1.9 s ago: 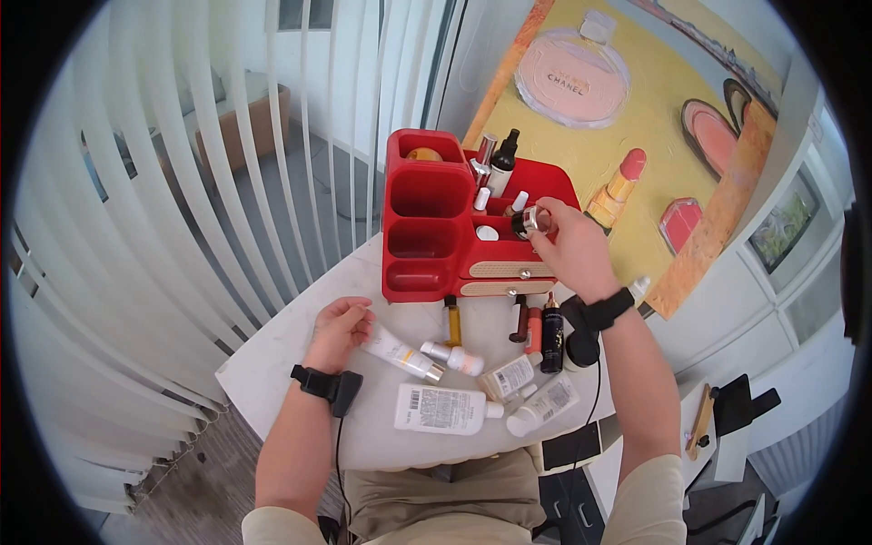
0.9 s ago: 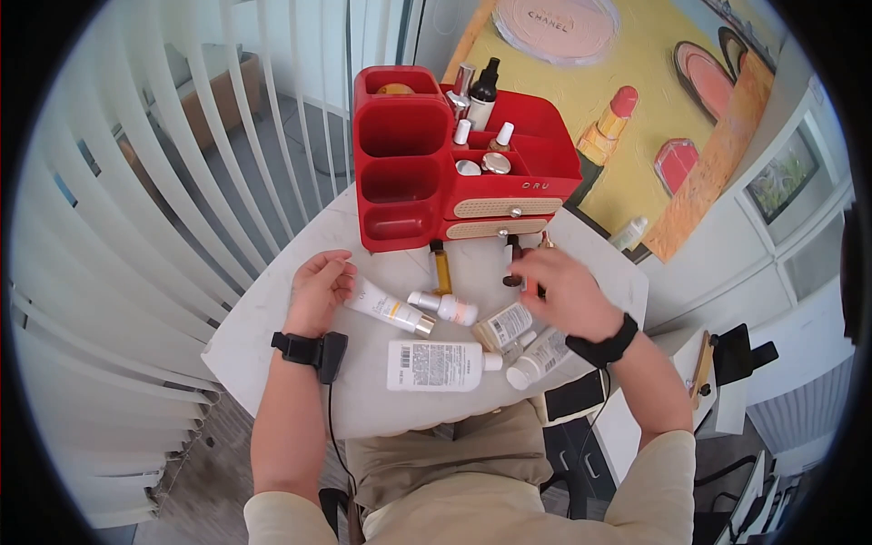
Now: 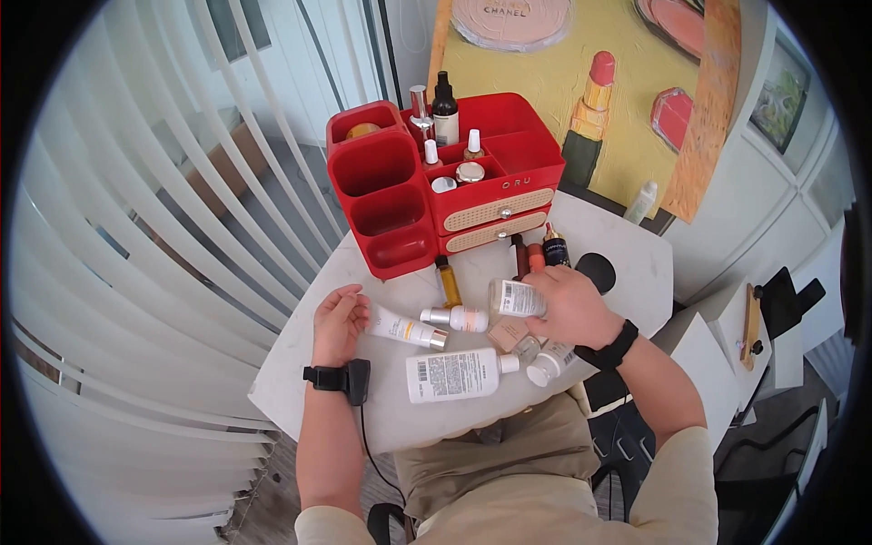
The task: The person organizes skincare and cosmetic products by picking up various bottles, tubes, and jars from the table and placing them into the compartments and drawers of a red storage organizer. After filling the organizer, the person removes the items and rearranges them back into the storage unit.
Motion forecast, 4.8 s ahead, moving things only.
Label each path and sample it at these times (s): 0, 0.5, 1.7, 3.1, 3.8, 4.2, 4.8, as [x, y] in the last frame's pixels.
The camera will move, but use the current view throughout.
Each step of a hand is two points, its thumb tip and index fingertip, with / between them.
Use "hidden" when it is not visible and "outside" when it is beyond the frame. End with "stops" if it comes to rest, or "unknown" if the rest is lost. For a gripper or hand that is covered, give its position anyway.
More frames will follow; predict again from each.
small clear flat bottle with white label: [515, 298] [499, 300] [454, 237] [501, 232] stops
upper red drawer with woven front: [499, 210] [499, 210] [516, 227] [535, 246] [535, 246] [535, 246] [525, 247]
round jar with black lid: [594, 274] [594, 274] [594, 274] [591, 275] [569, 189] [550, 200] [561, 208]
left hand: [351, 293]/[360, 287] [362, 292]/[368, 277] [431, 237]/[424, 226] [482, 259]/[487, 235] [481, 257]/[487, 243] [481, 259]/[485, 250] [479, 257]/[483, 229]
right hand: [534, 320]/[529, 288] [516, 318]/[516, 282] [516, 227]/[515, 252] [589, 283]/[602, 257] [569, 200]/[585, 162] [548, 217]/[561, 185] [533, 267]/[537, 266]

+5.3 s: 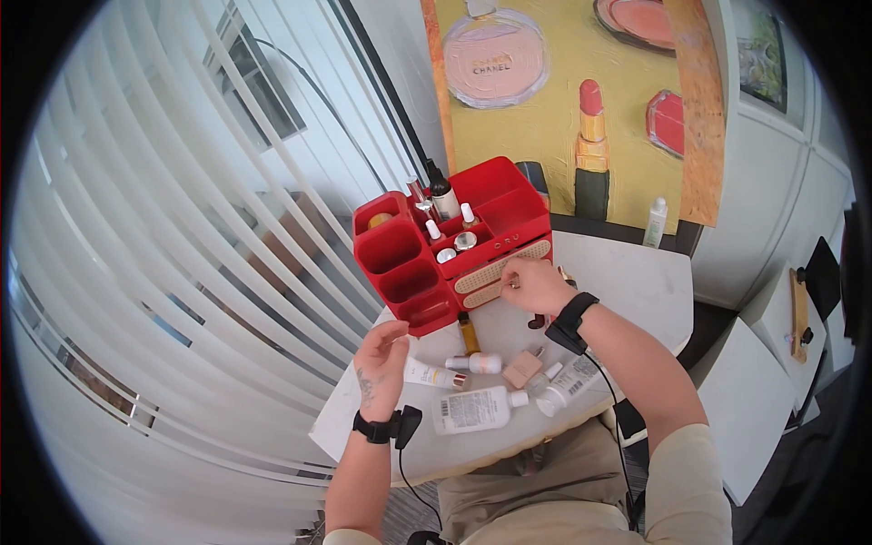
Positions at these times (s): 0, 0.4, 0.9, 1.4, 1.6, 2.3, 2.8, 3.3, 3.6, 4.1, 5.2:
dark blue spray bottle with gold top: [567, 310] [567, 310] [567, 310] [567, 310] [564, 311] [594, 286] [504, 163] [456, 183] stops
left hand: [405, 340]/[403, 327] [364, 349]/[367, 341] [392, 359]/[403, 356] [384, 354]/[399, 347] stops
right hand: [506, 289]/[509, 281] [550, 253]/[545, 246] [579, 284]/[577, 290] [570, 278]/[571, 282] [551, 289]/[568, 288] [601, 255]/[601, 258] [514, 148]/[526, 134] [456, 180]/[456, 150] [461, 184]/[462, 150] [584, 276]/[594, 263] [603, 275]/[598, 278]

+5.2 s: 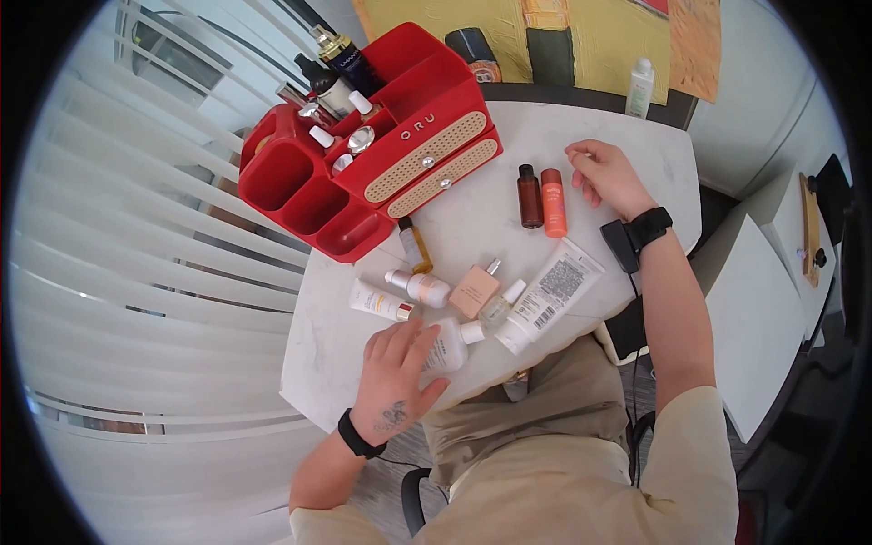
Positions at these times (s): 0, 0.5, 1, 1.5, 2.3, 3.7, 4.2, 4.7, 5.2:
small clear glass bottle with white cap: [499, 307] [499, 307] [458, 244] [395, 154] [340, 124] stops
pink square foundation bottle: [476, 290] [476, 290] [476, 290] [476, 290] [476, 290] [476, 290] [476, 289] [461, 233] [426, 72]
left hand: [438, 380]/[435, 330] [477, 337]/[482, 311] [519, 284]/[504, 281] [369, 160]/[365, 150] [330, 114]/[324, 115] [318, 306]/[321, 297] [314, 305]/[319, 297] unknown
right hand: [573, 155]/[568, 159] [576, 154]/[569, 156] [578, 154]/[569, 156] [579, 155]/[568, 156] [578, 155]/[570, 156] [494, 282]/[462, 262] [488, 274]/[476, 267] [464, 234]/[460, 227] [408, 50]/[418, 43]

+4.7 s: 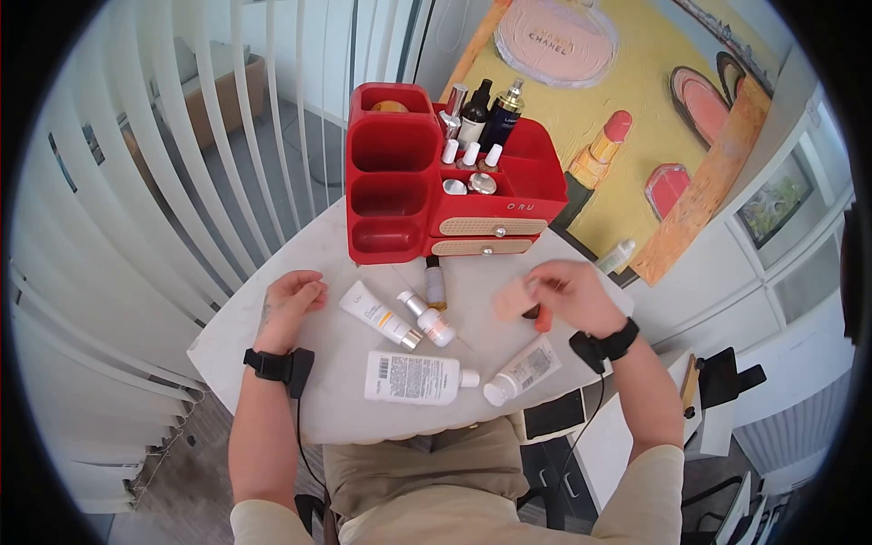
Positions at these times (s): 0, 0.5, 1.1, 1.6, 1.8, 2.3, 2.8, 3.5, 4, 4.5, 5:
pink square foundation bottle: [515, 298] [550, 178] stops
small white pump bottle with silver collar: [428, 320] [428, 320] [428, 320] [432, 322] [439, 326] [497, 268] [528, 158] [520, 152] stops
yellow oil bottle with black cap: [435, 283] [435, 283] [435, 283] [435, 283] [435, 283] [435, 283] [435, 283] [435, 283] [444, 284] [539, 171] [523, 175]
right hand: [534, 301]/[527, 295] [564, 162]/[567, 161] [493, 263]/[498, 250] [449, 334]/[456, 310] [459, 340]/[462, 316] [497, 290]/[512, 279] [522, 165]/[532, 163] [466, 254]/[476, 252] [453, 302]/[465, 304] [538, 182]/[550, 169] [557, 180]/[564, 178]

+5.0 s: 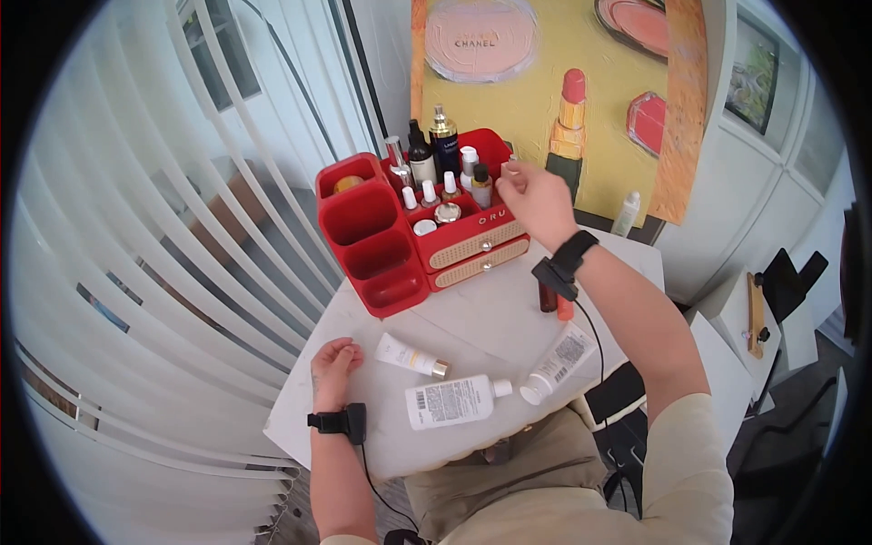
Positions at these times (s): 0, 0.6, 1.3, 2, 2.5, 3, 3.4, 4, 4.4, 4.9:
coral orange bottle: [564, 308] [567, 296] [548, 171] [493, 165] [490, 157] stops
brown bottle with black cap: [548, 296] [548, 296] [548, 296] [548, 296] [548, 296] [552, 260] [518, 170] [498, 182] stops
left hand: [348, 347]/[352, 341] [348, 347]/[351, 341] [350, 346]/[352, 341] [349, 346]/[353, 340] [349, 346]/[352, 341] [348, 347]/[351, 341] [348, 347]/[352, 341] [348, 348]/[351, 342] [352, 349]/[352, 341] [393, 368]/[405, 336]
right hand: [504, 182]/[513, 174] [567, 280]/[576, 279] [565, 166]/[570, 147] [497, 167]/[489, 149] [553, 232]/[568, 236] [553, 248]/[563, 257] [523, 170]/[529, 156] [543, 191]/[543, 179] [584, 246]/[577, 247] [584, 246]/[577, 244]

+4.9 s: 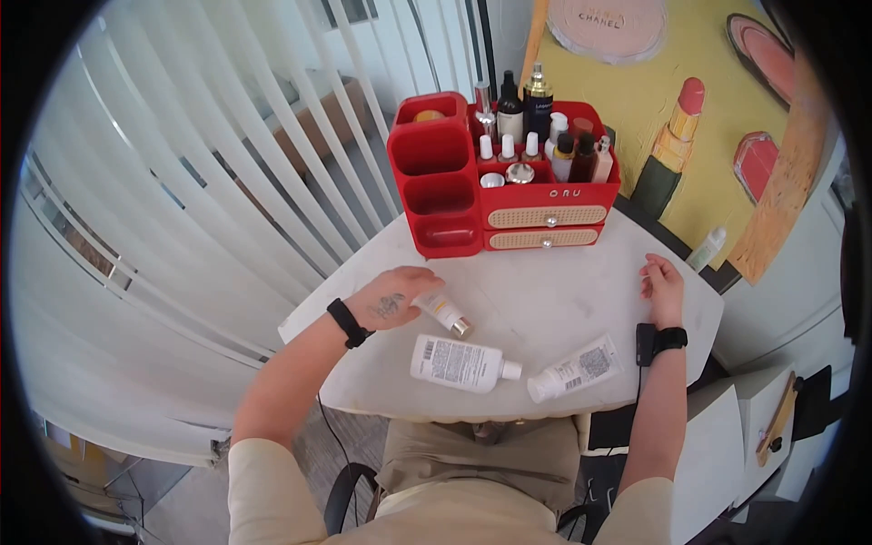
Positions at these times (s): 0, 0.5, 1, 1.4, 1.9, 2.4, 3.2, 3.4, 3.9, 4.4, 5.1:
large white tube with white cap: [574, 369] [574, 369] [574, 369] [571, 374] [582, 354] [654, 302] [567, 96] [566, 99] [559, 91] stops
large white lotion bottle: [461, 364] [461, 364] [461, 364] [461, 364] [461, 364] [461, 364] [461, 364] [461, 364] [461, 364] [459, 363] [613, 214]
left hand: [415, 309]/[439, 283] [427, 320]/[431, 297] [423, 318]/[423, 292] [421, 313]/[419, 290] [419, 303]/[417, 281] [412, 302]/[413, 282] stops
right hand: [652, 262]/[646, 258] [654, 263]/[646, 264] [658, 268]/[647, 264] [595, 390]/[583, 348] [600, 379]/[602, 355] [689, 287]/[682, 288] [568, 74]/[580, 81] [562, 74]/[573, 76] [576, 82]/[589, 69] [502, 380]/[503, 359] [683, 196]/[681, 191]

